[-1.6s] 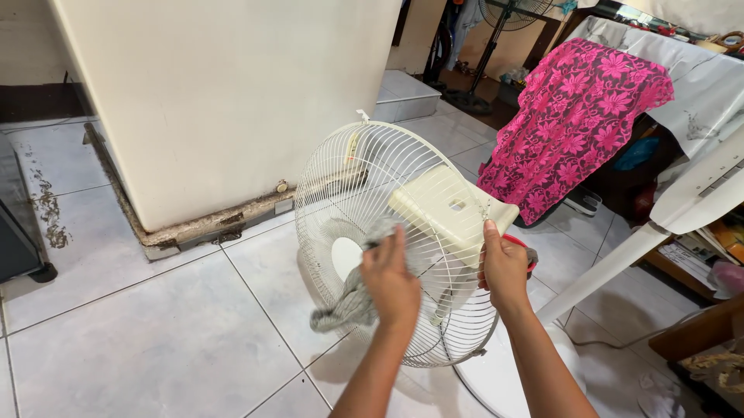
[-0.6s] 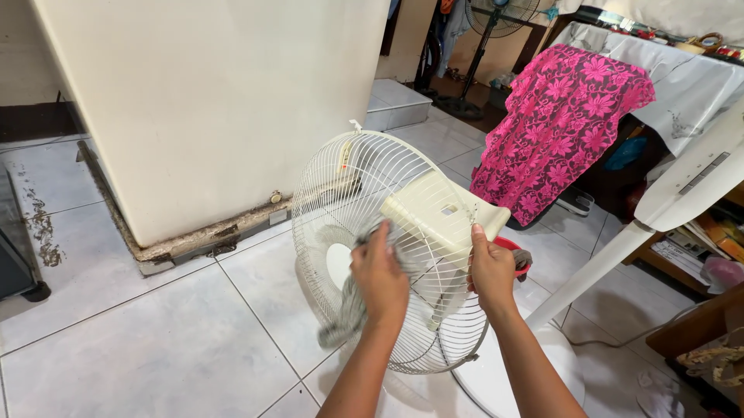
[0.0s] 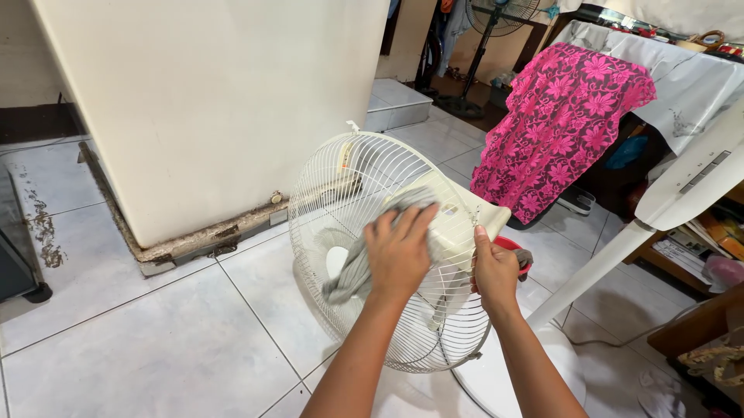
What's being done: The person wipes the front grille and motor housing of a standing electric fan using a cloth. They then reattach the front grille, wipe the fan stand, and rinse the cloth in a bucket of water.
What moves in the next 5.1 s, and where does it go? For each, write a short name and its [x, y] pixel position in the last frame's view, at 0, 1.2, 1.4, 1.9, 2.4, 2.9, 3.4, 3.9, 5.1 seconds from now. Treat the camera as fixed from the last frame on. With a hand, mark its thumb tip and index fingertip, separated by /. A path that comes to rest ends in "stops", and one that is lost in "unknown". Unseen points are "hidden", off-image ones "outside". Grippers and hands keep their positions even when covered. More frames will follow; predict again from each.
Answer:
white wire front fan grille: [386, 252] [391, 252] [391, 250] [391, 248] [396, 261] [391, 266] [394, 262] [396, 264] [403, 243]
gray checkered cloth: [358, 265] [334, 290] [365, 283] [349, 226] [356, 246] [425, 223] [337, 227] [310, 203] [339, 303]
left hand: [421, 231]/[433, 208] [367, 261]/[375, 235] [354, 255]/[354, 240] [409, 190]/[422, 167] [437, 215]/[449, 200] [425, 221]/[445, 198] [405, 220]/[427, 191] [389, 171]/[413, 163] [362, 256]/[363, 233]
right hand: [481, 228]/[476, 262] [491, 229]/[477, 262] [490, 230]/[478, 264] [480, 231]/[473, 265] [528, 218]/[478, 250] [455, 205]/[455, 222] [458, 195]/[459, 222] [462, 195]/[463, 216] [472, 169]/[473, 196]

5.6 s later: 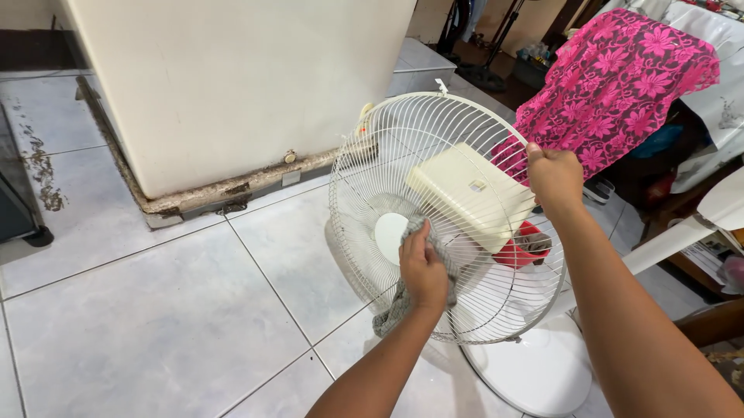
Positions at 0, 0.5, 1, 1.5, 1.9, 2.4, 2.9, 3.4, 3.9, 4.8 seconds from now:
white wire front fan grille: [442, 221] [444, 220] [443, 217] [443, 219] [439, 220] [456, 173] [453, 196] [449, 175] [493, 142] [408, 155]
gray checkered cloth: [403, 296] [379, 265] [385, 267] [411, 299] [400, 248] [325, 259] [248, 269] [303, 232] [244, 256] [314, 192]
left hand: [428, 246]/[427, 218] [372, 229]/[372, 209] [379, 227]/[382, 206] [442, 254]/[437, 232] [429, 212]/[417, 184] [277, 188]/[301, 206] [196, 130]/[259, 170] [271, 182]/[291, 160] [244, 163]/[241, 165] [388, 164]/[412, 121]
right hand: [531, 145]/[527, 173] [532, 144]/[528, 171] [528, 140]/[525, 165] [533, 142]/[528, 169] [530, 147]/[527, 175] [658, 95]/[629, 138] outside/[732, 221] [660, 194]/[647, 190] [691, 205]/[644, 204] [662, 156]/[602, 152]

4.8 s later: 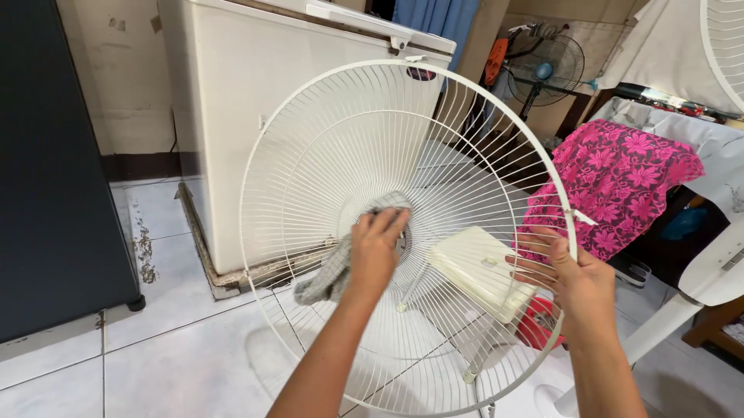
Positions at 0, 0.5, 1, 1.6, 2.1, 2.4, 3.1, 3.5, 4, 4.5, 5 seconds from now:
white wire front fan grille: [401, 236] [399, 236] [395, 241] [396, 241] [421, 212] [425, 199] [430, 186] [431, 188] [421, 190] [412, 204] [411, 196]
gray checkered cloth: [339, 261] [334, 267] [349, 268] [317, 280] [360, 282] [327, 278] [350, 277] [312, 274] [312, 274] [330, 268] [327, 273]
left hand: [392, 242]/[405, 213] [389, 234]/[411, 208] [408, 245]/[433, 218] [348, 228]/[352, 190] [424, 270]/[453, 256] [383, 256]/[397, 224] [425, 267]/[454, 251] [357, 234]/[370, 200] [361, 239]/[363, 196] [386, 231]/[399, 205] [377, 226]/[387, 199]
right hand: [558, 234]/[533, 231] [566, 236]/[540, 234] [555, 237]/[530, 234] [564, 238]/[535, 237] [583, 232]/[553, 232] [601, 233]/[565, 233] [612, 231]/[576, 227] [622, 237]/[577, 232] [608, 235]/[568, 228] [591, 233]/[557, 226] [598, 232]/[560, 226]

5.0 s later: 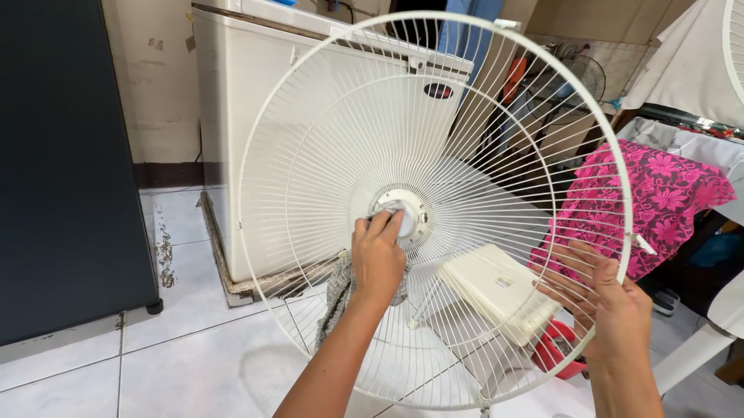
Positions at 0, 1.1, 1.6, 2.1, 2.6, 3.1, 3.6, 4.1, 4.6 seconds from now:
white wire front fan grille: [425, 212] [433, 223] [441, 206] [430, 207] [428, 210] [426, 221] [451, 235] [447, 241] [468, 221]
gray checkered cloth: [342, 284] [387, 284] [347, 280] [381, 301] [403, 283] [400, 284] [372, 279] [393, 317] [379, 341]
left hand: [391, 241]/[402, 215] [384, 241]/[395, 214] [399, 247]/[403, 239] [417, 256]/[422, 247] [401, 239]/[417, 225] [402, 237]/[411, 214] [368, 230]/[382, 211] [356, 256]/[368, 249] [359, 319]/[397, 293]
right hand: [614, 255]/[576, 247] [608, 256]/[578, 247] [619, 254]/[587, 244] [597, 258]/[571, 245] [602, 257]/[574, 244] [590, 259]/[570, 247] [606, 263]/[585, 259] [599, 261]/[575, 263] [628, 258]/[602, 257]

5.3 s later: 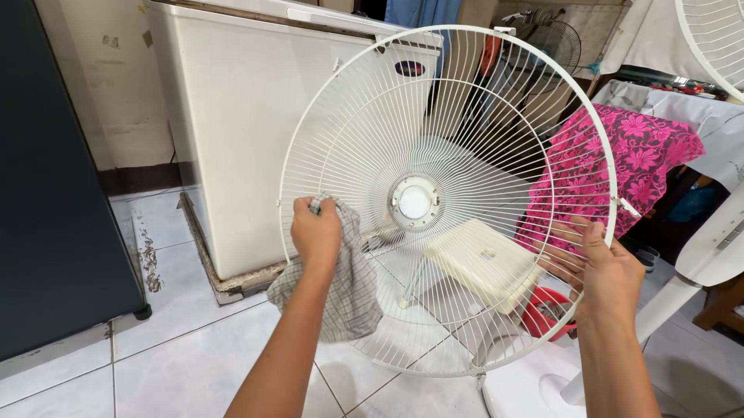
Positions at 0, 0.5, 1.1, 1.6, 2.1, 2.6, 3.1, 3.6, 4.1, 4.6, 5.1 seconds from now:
white wire front fan grille: [438, 201] [418, 195] [399, 209] [396, 213] [396, 217] [396, 212] [401, 205] [382, 216] [397, 162] [403, 78] outside
gray checkered cloth: [343, 279] [366, 306] [379, 311] [333, 287] [350, 297] [320, 277] [329, 285] [353, 259] [433, 192] [501, 64] outside
left hand: [329, 202]/[319, 202] [381, 241]/[390, 226] [396, 235]/[401, 219] [380, 241]/[381, 212] [377, 231]/[384, 207] [356, 243]/[358, 214] [386, 258]/[385, 229] [378, 200]/[371, 182] [459, 126]/[451, 117] outside/[477, 14] outside
right hand: [595, 219]/[573, 223] [575, 216]/[557, 210] [548, 223]/[533, 217] [555, 224]/[532, 221] [545, 226]/[528, 221] [546, 224]/[531, 215] [543, 223]/[528, 218] [505, 228]/[497, 221] [506, 174]/[503, 174] [540, 96]/[557, 112] outside

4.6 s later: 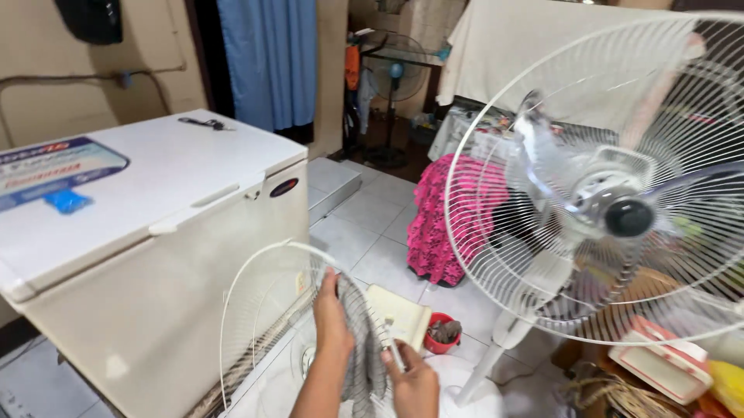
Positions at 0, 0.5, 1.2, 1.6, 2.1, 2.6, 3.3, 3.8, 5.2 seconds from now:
white wire front fan grille: [305, 346] [336, 353] outside outside outside [642, 394] [586, 325] [664, 267] [678, 231]
gray checkered cloth: [360, 343] [323, 366] outside [590, 320] [445, 147] [386, 275] hidden hidden hidden
left hand: [337, 273]/[339, 272] [337, 321]/[338, 309] outside [629, 213]/[576, 228] [466, 6]/[443, 19] [382, 212]/[371, 212] [468, 179]/[464, 201] [533, 119]/[498, 154] [478, 119]/[472, 155]
right hand: [385, 353]/[397, 342] [368, 416]/[386, 403] [657, 406]/[634, 388] outside outside [675, 274]/[700, 316] [666, 234]/[716, 292] outside outside

